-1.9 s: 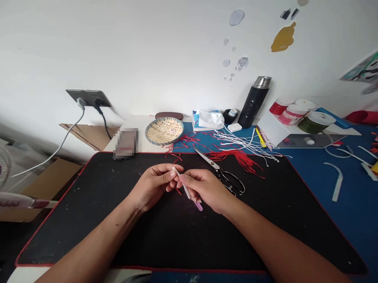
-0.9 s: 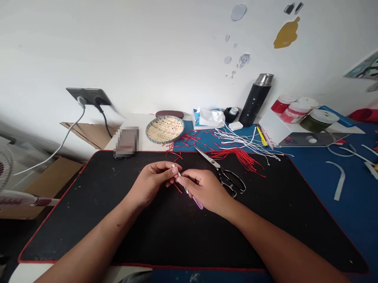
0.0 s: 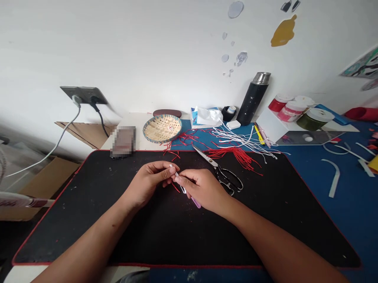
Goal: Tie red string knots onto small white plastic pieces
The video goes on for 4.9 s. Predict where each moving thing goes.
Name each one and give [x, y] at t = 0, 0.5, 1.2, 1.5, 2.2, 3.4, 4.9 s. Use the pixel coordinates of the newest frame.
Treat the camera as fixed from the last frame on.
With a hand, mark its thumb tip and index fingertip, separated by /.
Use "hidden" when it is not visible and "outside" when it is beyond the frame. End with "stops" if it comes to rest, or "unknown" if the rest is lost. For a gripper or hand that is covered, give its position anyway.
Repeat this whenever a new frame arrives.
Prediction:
right hand: [175, 177]/[184, 192] [177, 178]/[182, 190] [176, 178]/[178, 188] [175, 179]/[178, 189] [175, 177]/[175, 188] [177, 176]/[178, 186] [175, 178]/[177, 189]

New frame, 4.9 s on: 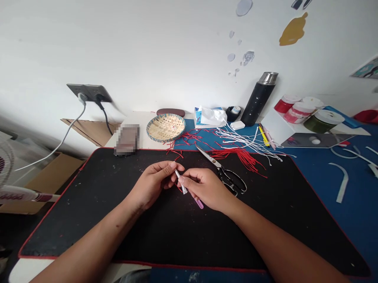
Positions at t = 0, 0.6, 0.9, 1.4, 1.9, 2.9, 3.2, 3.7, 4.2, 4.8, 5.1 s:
right hand: [178, 178]/[180, 188] [178, 175]/[179, 185] [177, 177]/[180, 187] [179, 177]/[178, 188] [179, 176]/[179, 188] [177, 179]/[179, 191] [178, 176]/[180, 189] [179, 173]/[184, 188] [180, 177]/[181, 180] [180, 181]/[172, 180] [181, 182]/[173, 182]

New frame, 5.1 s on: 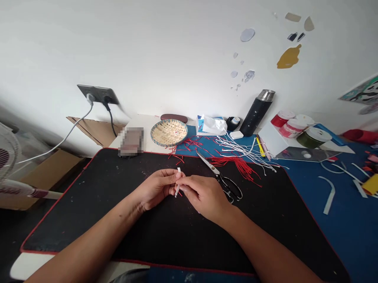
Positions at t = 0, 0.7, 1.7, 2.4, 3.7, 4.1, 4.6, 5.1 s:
left hand: [184, 174]/[184, 181] [184, 176]/[182, 181] [188, 180]/[185, 185] [189, 182]/[185, 192] [191, 184]/[188, 192] [190, 184]/[185, 197] [192, 184]/[187, 193] [190, 183]/[191, 191]
right hand: [182, 186]/[175, 186] [184, 179]/[183, 181] [183, 177]/[188, 177] [183, 179]/[182, 175] [185, 178]/[187, 177] [185, 176]/[183, 179] [185, 173]/[185, 178] [187, 172]/[184, 177]

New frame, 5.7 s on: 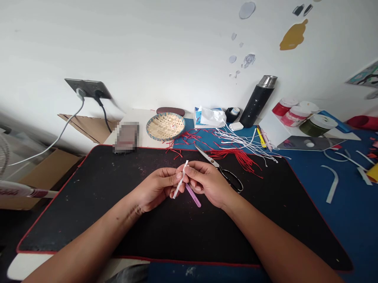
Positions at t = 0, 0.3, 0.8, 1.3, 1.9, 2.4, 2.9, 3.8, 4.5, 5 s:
small white plastic strip: [181, 180] [181, 182] [184, 180] [188, 177] [189, 169] [186, 178] [188, 177] stops
left hand: [186, 174]/[187, 183] [186, 177]/[187, 185] [189, 175]/[188, 185] [194, 173]/[193, 182] [194, 168]/[192, 173] [191, 173]/[191, 181] [191, 173]/[191, 184] [193, 173]/[193, 175] stops
right hand: [184, 167]/[179, 172] [183, 168]/[183, 176] [182, 166]/[186, 174] [185, 165]/[185, 170] [191, 159]/[190, 165] [188, 163]/[186, 169] [186, 164]/[186, 171] [191, 161]/[187, 168] [189, 163]/[192, 172] [189, 160]/[190, 170]

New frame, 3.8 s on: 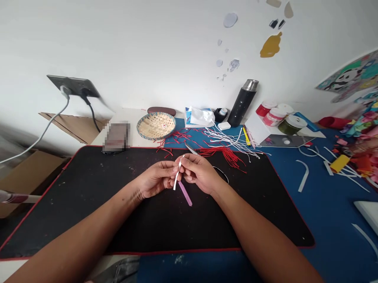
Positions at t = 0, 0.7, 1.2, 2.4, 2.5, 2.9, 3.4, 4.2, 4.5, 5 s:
small white plastic strip: [178, 171] [179, 174] [180, 172] [179, 173] [179, 172] [178, 173] [171, 159] [174, 158] stops
left hand: [182, 168]/[183, 171] [183, 169]/[186, 173] [184, 168]/[183, 173] [183, 167]/[184, 173] [183, 167]/[183, 173] [183, 168]/[184, 173] [172, 156]/[174, 156] [175, 157]/[177, 160] [175, 156]/[177, 159] [177, 158]/[176, 163]

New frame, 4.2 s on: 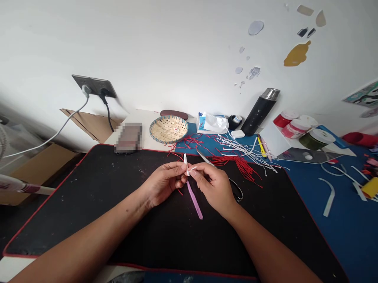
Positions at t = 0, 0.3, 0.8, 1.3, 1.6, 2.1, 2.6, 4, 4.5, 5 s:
left hand: [190, 166]/[190, 168] [189, 165]/[190, 168] [191, 167]/[189, 172] [194, 169]/[192, 175] [194, 169]/[192, 175] [194, 170]/[192, 175] [195, 172]/[191, 177] [197, 174]/[192, 169] [195, 170]/[189, 170] [196, 172]/[191, 168]
right hand: [192, 170]/[188, 172] [192, 168]/[190, 173] [191, 169]/[190, 174] [192, 168]/[192, 174] [192, 168]/[196, 171] [192, 167]/[197, 172] [191, 167]/[196, 173] [196, 163]/[195, 168] [197, 163]/[194, 166] [194, 164]/[192, 168]

